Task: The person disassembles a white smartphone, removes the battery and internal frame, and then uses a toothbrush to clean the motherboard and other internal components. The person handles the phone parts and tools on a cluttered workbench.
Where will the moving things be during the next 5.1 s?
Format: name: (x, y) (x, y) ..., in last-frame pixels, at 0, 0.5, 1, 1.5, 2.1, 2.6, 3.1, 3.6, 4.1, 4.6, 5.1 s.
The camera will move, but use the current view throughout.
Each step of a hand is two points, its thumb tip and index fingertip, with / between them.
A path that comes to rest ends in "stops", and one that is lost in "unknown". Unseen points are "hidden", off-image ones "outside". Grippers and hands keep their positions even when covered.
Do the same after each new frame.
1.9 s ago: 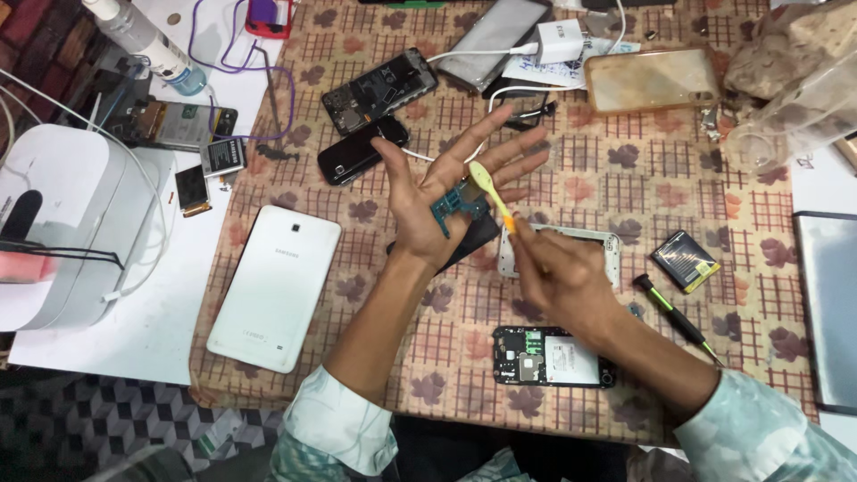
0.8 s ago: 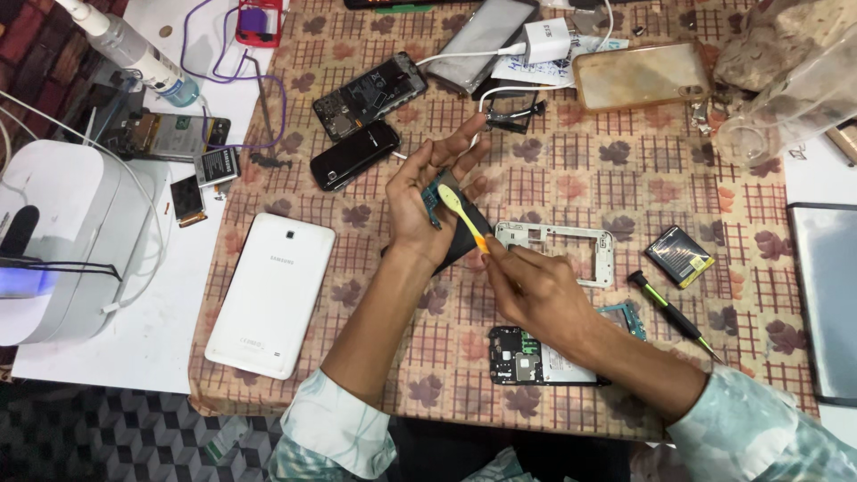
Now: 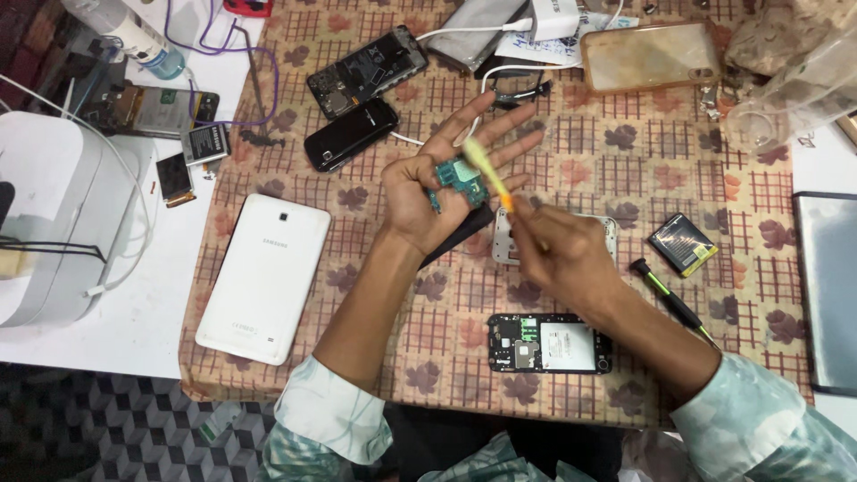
yellow and orange toothbrush: (503, 195) (491, 206) (481, 219) (482, 224) (494, 206) (486, 214) (483, 220) (485, 217) (487, 221) (482, 227) (490, 220)
teal phone motherboard: (458, 181) (452, 175) (430, 168) (430, 167) (434, 167) (447, 177) (443, 170) (446, 170) (428, 163) stops
left hand: (439, 173)/(497, 95) (438, 180)/(488, 86) (417, 166)/(454, 88) (412, 168)/(449, 85) (405, 167)/(446, 83) (431, 173)/(473, 102) (440, 173)/(475, 99) (425, 170)/(460, 100) (410, 168)/(442, 92) (413, 175)/(455, 95) (411, 169)/(444, 93)
right hand: (520, 218)/(505, 207) (511, 232)/(495, 223) (506, 242)/(493, 221) (508, 237)/(489, 229) (514, 237)/(498, 220) (503, 240)/(487, 231) (504, 249)/(490, 222) (504, 248)/(495, 218) (512, 243)/(502, 217) (509, 241)/(497, 219) (508, 242)/(505, 216)

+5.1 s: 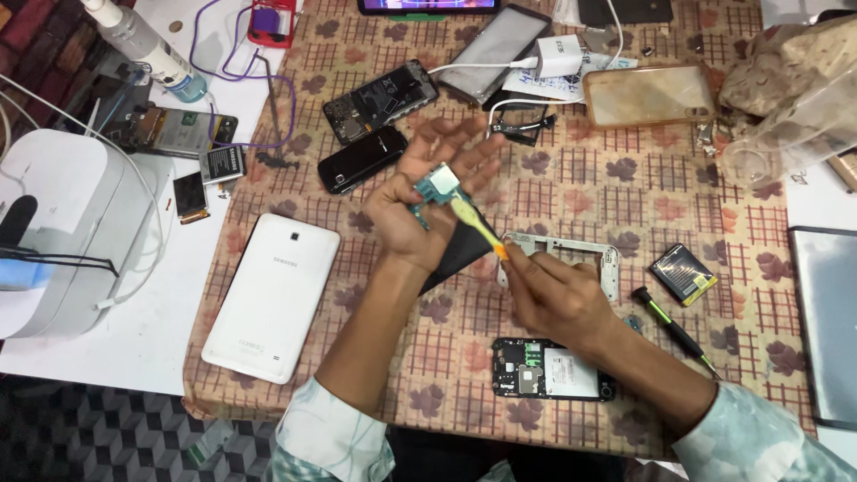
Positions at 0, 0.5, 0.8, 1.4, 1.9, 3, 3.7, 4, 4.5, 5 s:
yellow and orange toothbrush: (495, 244) (491, 239) (487, 250) (494, 241) (509, 223) (501, 234) (488, 252) (489, 248) (480, 267) (478, 262)
teal phone motherboard: (437, 186) (447, 194) (455, 200) (468, 206) (472, 205) (486, 220) (443, 186) (441, 190) (440, 189) (472, 215)
left hand: (422, 192)/(455, 122) (433, 201)/(473, 135) (437, 201)/(474, 136) (456, 213)/(504, 133) (468, 219)/(499, 119) (493, 227)/(478, 120) (411, 187)/(445, 102) (417, 192)/(456, 102) (420, 179)/(448, 113) (435, 149)/(505, 156)
right hand: (513, 265)/(510, 241) (515, 263)/(504, 237) (518, 261)/(501, 243) (518, 259)/(504, 242) (521, 259)/(511, 239) (510, 266)/(496, 251) (504, 271)/(494, 262) (512, 265)/(497, 257) (504, 280)/(492, 262) (498, 294)/(481, 259)

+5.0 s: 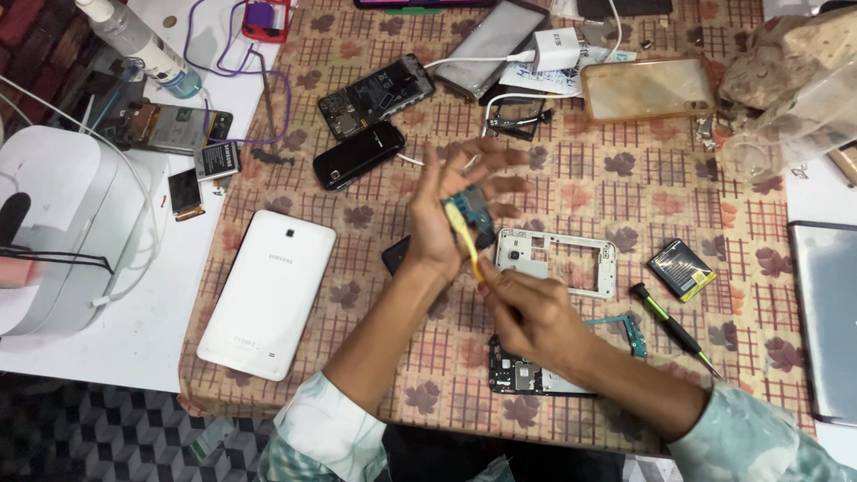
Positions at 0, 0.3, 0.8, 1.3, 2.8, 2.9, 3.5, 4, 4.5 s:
yellow and orange toothbrush: (474, 258) (471, 258) (479, 251) (472, 253) (497, 228) (479, 253) (482, 243) (490, 231) (479, 248)
left hand: (428, 145)/(499, 151) (411, 146)/(491, 145) (392, 151)/(499, 145) (385, 154)/(498, 146) (447, 165)/(492, 134) (451, 164)/(491, 133) (416, 150)/(489, 127) (450, 163)/(496, 138) (452, 154)/(459, 147)
right hand: (495, 290)/(477, 255) (496, 293)/(475, 260) (499, 288)/(477, 259) (492, 296)/(481, 252) (520, 273)/(489, 244) (513, 276)/(485, 245) (509, 279)/(491, 238) (510, 274)/(493, 239) (501, 287)/(488, 243)

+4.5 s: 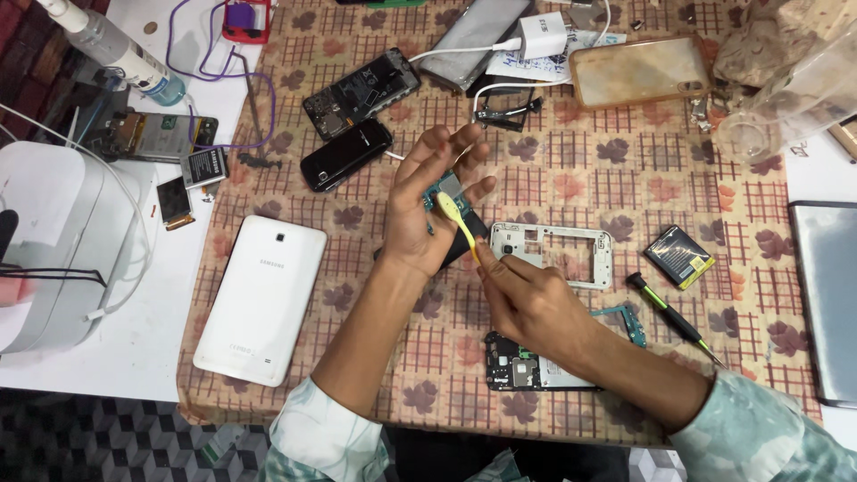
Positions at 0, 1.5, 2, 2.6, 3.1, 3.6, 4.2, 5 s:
yellow and orange toothbrush: (471, 245) (483, 233) (480, 238) (478, 241) (475, 245) (477, 246) (482, 229) (482, 231)
teal phone motherboard: (445, 198) (459, 214) (431, 193) (446, 191) (437, 186) (437, 187) (433, 185) (430, 187)
left hand: (440, 150)/(447, 142) (428, 156)/(490, 164) (423, 159)/(454, 132) (444, 210)/(463, 141) (423, 203)/(442, 128) (419, 196)/(441, 127) (415, 186)/(434, 124) (413, 192)/(437, 119)
right hand: (494, 283)/(480, 240) (501, 275)/(483, 230) stops

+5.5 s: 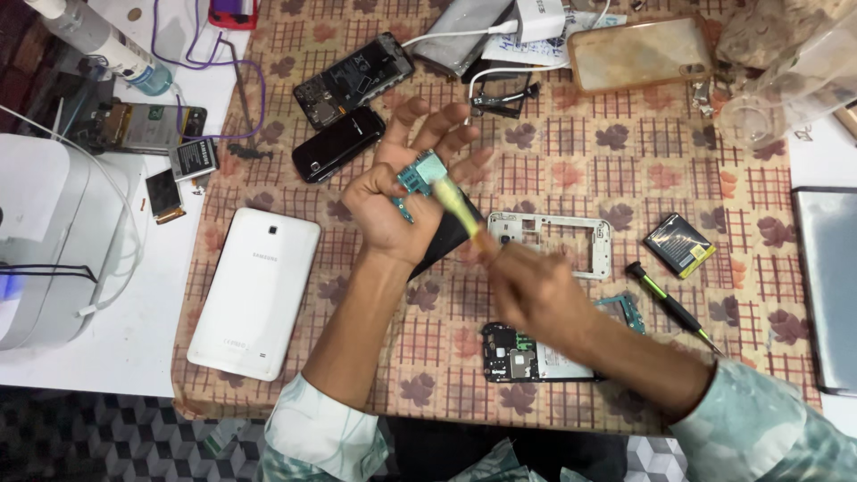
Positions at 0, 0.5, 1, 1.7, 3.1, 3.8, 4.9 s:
yellow and orange toothbrush: (474, 230) (492, 216) (501, 203) (563, 177) (472, 232) (464, 241) (477, 227)
teal phone motherboard: (420, 178) (460, 188) (472, 188) (499, 183) (461, 197) (455, 197) (448, 204)
left hand: (400, 184)/(429, 105) (451, 196)/(468, 93) (473, 202)/(456, 96) (501, 186)/(500, 151) (378, 150)/(492, 128) (384, 166)/(481, 139) (385, 170)/(471, 107)
right hand: (505, 261)/(480, 230) (510, 252)/(492, 216) (520, 239)/(498, 223) (537, 198)/(574, 159) (490, 259)/(470, 230) (477, 270)/(465, 238) (497, 255)/(480, 231)

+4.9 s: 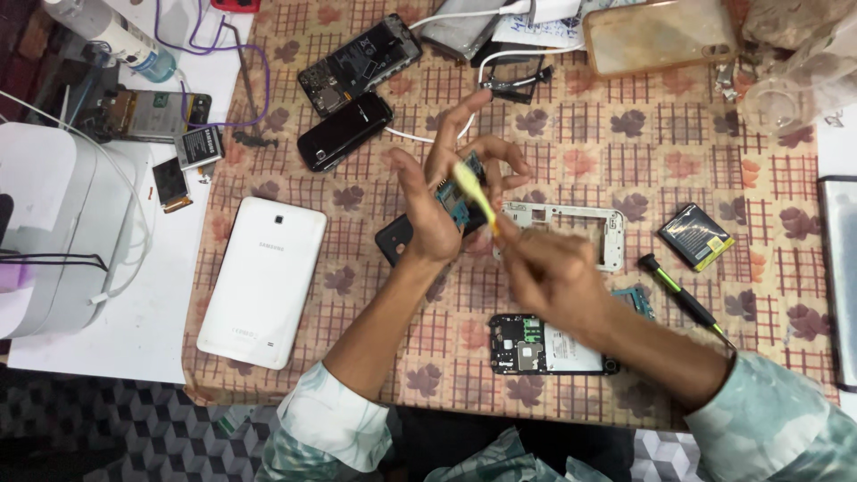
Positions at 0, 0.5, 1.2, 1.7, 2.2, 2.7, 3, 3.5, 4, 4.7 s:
yellow and orange toothbrush: (491, 218) (487, 224) (480, 233) (471, 240) (469, 246) (479, 237) (473, 244) (484, 230) (481, 235) (490, 222)
teal phone motherboard: (462, 195) (463, 193) (477, 201) (441, 179) (419, 173) (454, 185) (430, 176) (451, 187) (431, 176) (448, 182)
left hand: (399, 161)/(488, 95) (400, 147)/(507, 143) (392, 157)/(507, 147) (354, 147)/(463, 128) (333, 139)/(442, 120) (361, 141)/(474, 124) (336, 141)/(450, 115) (347, 139)/(463, 121) (340, 141)/(453, 118) (367, 135)/(473, 125)
right hand: (511, 247)/(494, 223) (507, 254)/(489, 231) (494, 263)/(479, 237) (494, 270)/(478, 241) (496, 272)/(475, 243) (497, 266)/(481, 234) (497, 271)/(477, 239) (503, 259)/(485, 229) (504, 259)/(486, 230) (511, 251)/(495, 222)

